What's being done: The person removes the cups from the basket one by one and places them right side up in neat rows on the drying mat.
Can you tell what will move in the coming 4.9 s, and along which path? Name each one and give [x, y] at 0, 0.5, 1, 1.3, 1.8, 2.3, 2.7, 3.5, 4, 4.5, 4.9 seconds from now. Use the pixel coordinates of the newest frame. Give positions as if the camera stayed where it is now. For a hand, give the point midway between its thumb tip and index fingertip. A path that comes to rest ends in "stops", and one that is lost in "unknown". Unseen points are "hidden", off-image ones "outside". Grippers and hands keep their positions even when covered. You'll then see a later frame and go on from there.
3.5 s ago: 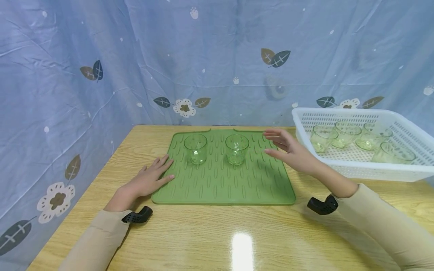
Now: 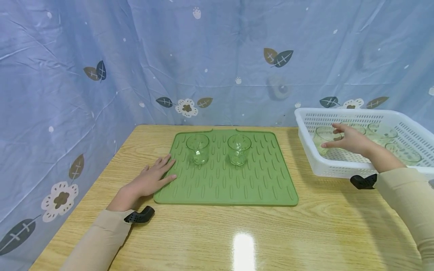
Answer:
clear green glass cup: [325, 139] [326, 140] [326, 139] [326, 138] [327, 134] [329, 134] [334, 133] [337, 129] [324, 129] [307, 131] [293, 133]
right hand: [331, 134] [330, 138] [331, 136] [332, 133] [334, 128] [335, 127] [337, 125] [333, 121] [321, 122] [303, 123] [290, 125]

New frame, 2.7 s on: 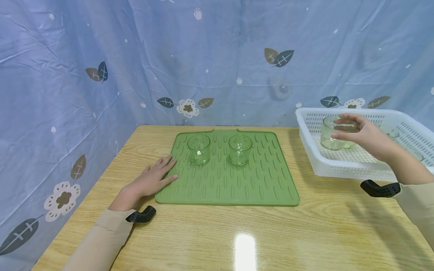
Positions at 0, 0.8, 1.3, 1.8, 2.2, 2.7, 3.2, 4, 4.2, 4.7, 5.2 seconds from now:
clear green glass cup: [335, 132] [338, 129] [325, 129] [308, 131] [294, 133] [281, 140] [278, 144] [274, 149] stops
right hand: [338, 124] [334, 120] [322, 122] [304, 123] [291, 125] [277, 132] [275, 136] [272, 142] stops

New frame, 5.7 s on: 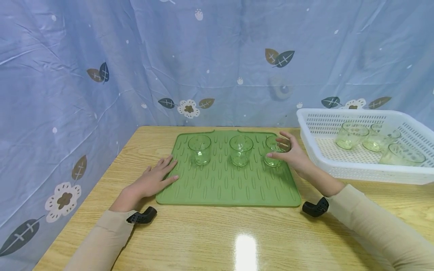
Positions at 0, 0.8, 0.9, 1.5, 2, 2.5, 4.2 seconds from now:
right hand: [277, 142] [281, 141] [282, 140] [285, 134] [287, 132] [300, 129] [381, 132]

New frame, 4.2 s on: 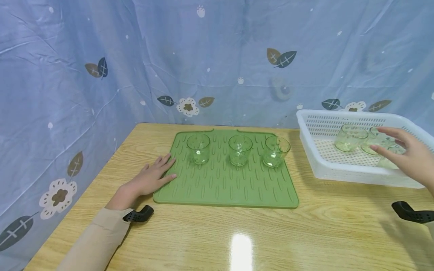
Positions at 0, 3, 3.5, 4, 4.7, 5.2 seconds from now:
clear green glass cup: [395, 158] hidden hidden [391, 151] [391, 144] [380, 142]

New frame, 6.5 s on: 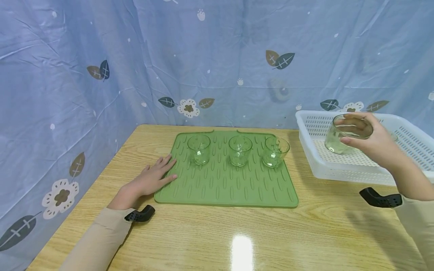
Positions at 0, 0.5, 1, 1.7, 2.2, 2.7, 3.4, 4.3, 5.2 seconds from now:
clear green glass cup: [347, 134] [326, 138] [297, 150] [262, 163] [233, 168] [213, 173] [197, 175] [193, 179] [193, 179]
right hand: [345, 127] [322, 135] [291, 148] [255, 162] [228, 168] [208, 172] [192, 172] [188, 176] [190, 177]

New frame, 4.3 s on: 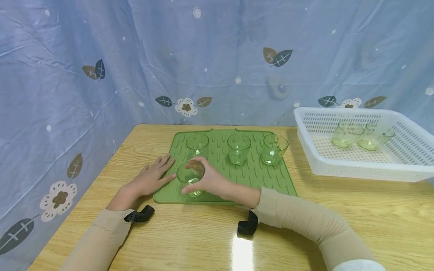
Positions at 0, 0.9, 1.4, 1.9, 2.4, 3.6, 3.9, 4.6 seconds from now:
right hand: [186, 175] [189, 177] [197, 175] [210, 174] [232, 166] [318, 131] [328, 128] [345, 124]

